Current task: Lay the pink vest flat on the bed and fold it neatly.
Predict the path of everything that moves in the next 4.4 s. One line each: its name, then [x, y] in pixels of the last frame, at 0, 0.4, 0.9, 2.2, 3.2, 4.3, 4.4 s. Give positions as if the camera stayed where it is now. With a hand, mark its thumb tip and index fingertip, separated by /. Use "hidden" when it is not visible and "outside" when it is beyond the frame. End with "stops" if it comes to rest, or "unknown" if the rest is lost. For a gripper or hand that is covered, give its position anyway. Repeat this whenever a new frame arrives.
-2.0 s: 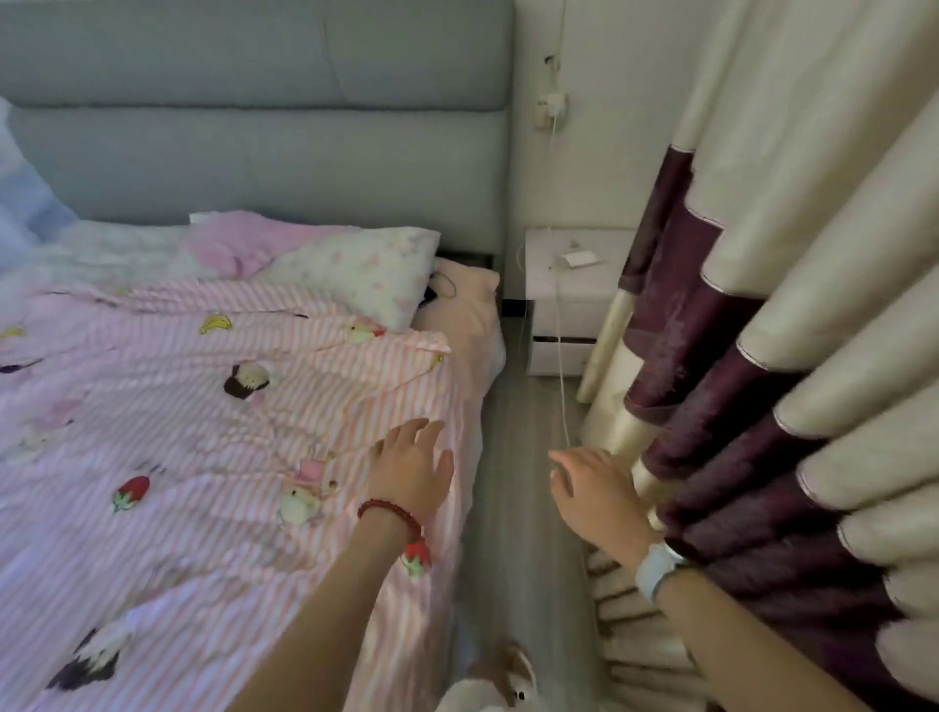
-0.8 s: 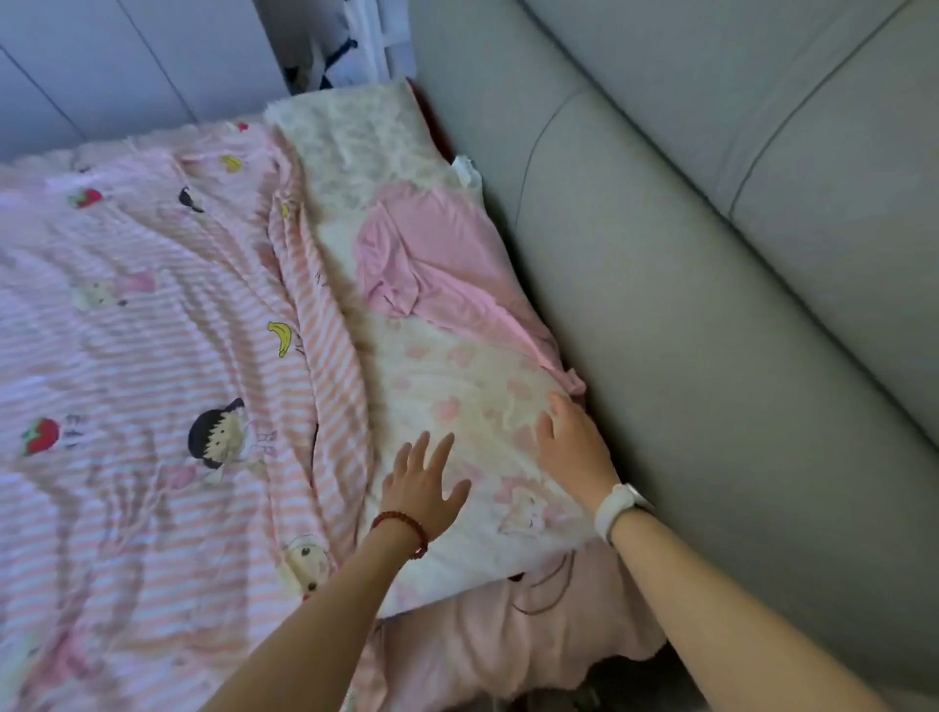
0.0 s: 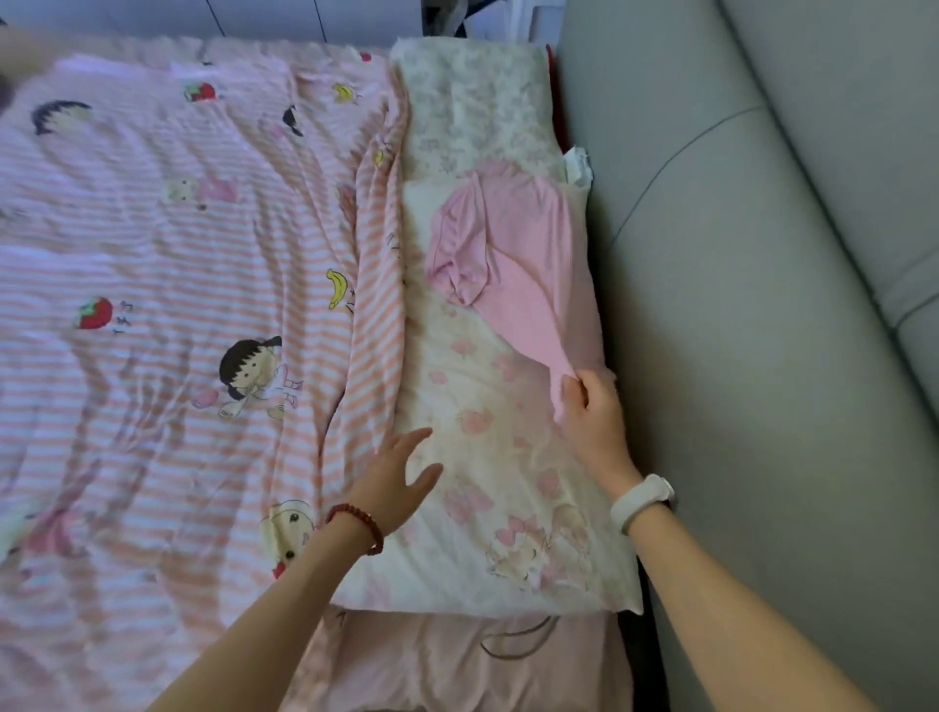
pink sleeveless vest: [514, 267] [337, 374] outside outside outside outside [33, 265]
left hand: [439, 458]/[429, 421] [88, 437]/[63, 367] outside unknown
right hand: [568, 379]/[564, 403] [48, 228]/[72, 277] outside unknown

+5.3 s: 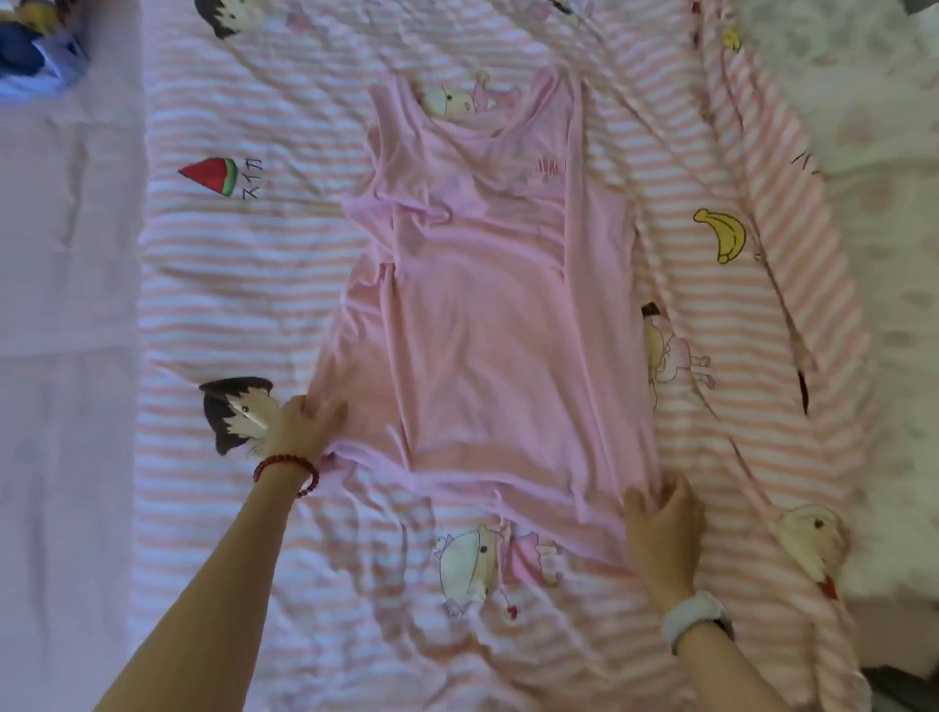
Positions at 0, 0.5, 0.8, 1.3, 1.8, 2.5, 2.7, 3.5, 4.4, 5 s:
pink sleeveless vest: [491, 330] [485, 356] [486, 395] [487, 438] [485, 435] [485, 435] [485, 435] [479, 375] [483, 349] [486, 321]
left hand: [345, 407]/[329, 415] [290, 469]/[285, 479] [283, 595]/[277, 603] outside [446, 645]/[418, 583] [482, 418]/[468, 370] [452, 344]/[432, 303] [521, 268]/[509, 226] [380, 184]/[357, 154] [376, 137]/[373, 140]
right hand: [632, 494]/[659, 479] [712, 525]/[709, 517] [745, 596]/[730, 595] [744, 709]/[741, 692] [656, 609]/[659, 555] [605, 415]/[600, 370] [593, 324]/[601, 286] [686, 275]/[672, 273] [572, 156]/[558, 150] [581, 145]/[585, 151]

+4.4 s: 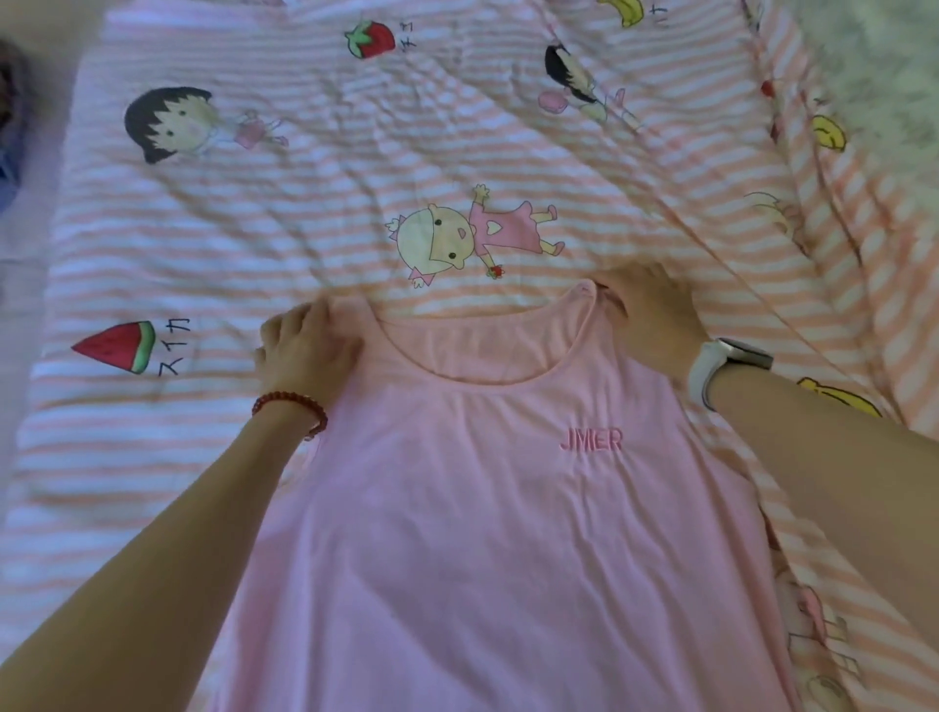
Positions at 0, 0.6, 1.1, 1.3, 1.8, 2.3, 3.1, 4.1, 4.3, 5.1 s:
pink sleeveless vest: [491, 551] [493, 535] outside outside outside outside outside outside outside outside
left hand: [347, 338]/[319, 297] [333, 294]/[330, 296] [303, 651]/[309, 628] outside outside outside outside outside/[430, 698] outside/[413, 676] [255, 694]/[249, 693]
right hand: [608, 295]/[587, 281] [622, 292]/[627, 295] [734, 608]/[716, 588] outside outside outside outside outside/[798, 678] outside/[814, 693] [764, 691]/[756, 686]

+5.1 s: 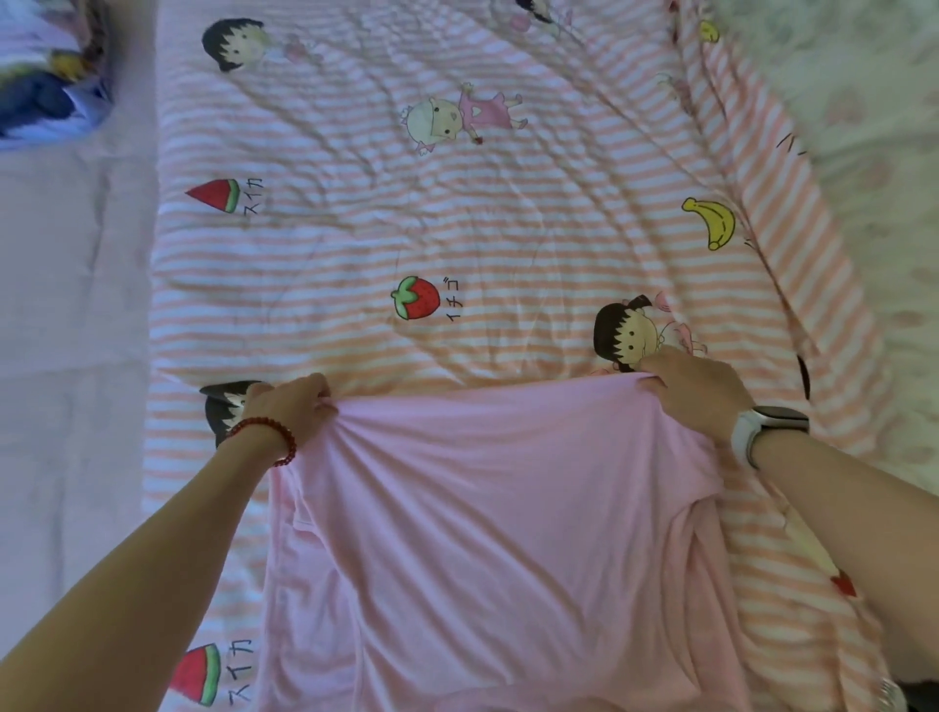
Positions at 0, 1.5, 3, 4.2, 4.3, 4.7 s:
pink sleeveless vest: [499, 543] [487, 459] [485, 457] [378, 447] stops
left hand: [327, 390]/[322, 392] [388, 482]/[384, 449] [552, 487]/[540, 432] [271, 468]/[276, 468] [257, 486]/[261, 478] [356, 439]/[354, 392]
right hand: [644, 367]/[643, 375] [666, 478]/[659, 464] [683, 441]/[689, 424] [438, 472]/[430, 432] [434, 478]/[428, 438] [410, 453]/[399, 411]

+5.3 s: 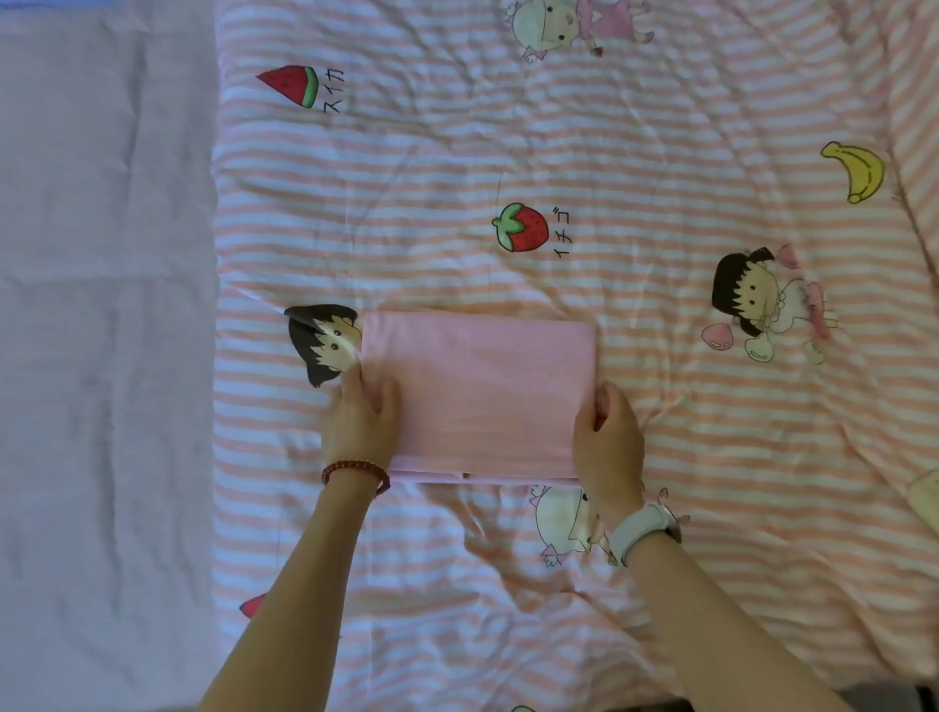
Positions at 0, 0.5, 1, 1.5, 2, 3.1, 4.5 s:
pink sleeveless vest: [478, 396] [488, 412] outside outside outside outside outside
left hand: [387, 378]/[361, 364] [394, 378]/[374, 365] outside outside outside outside outside
right hand: [591, 395]/[586, 395] [573, 390]/[584, 364] [557, 675]/[549, 622] outside outside outside outside

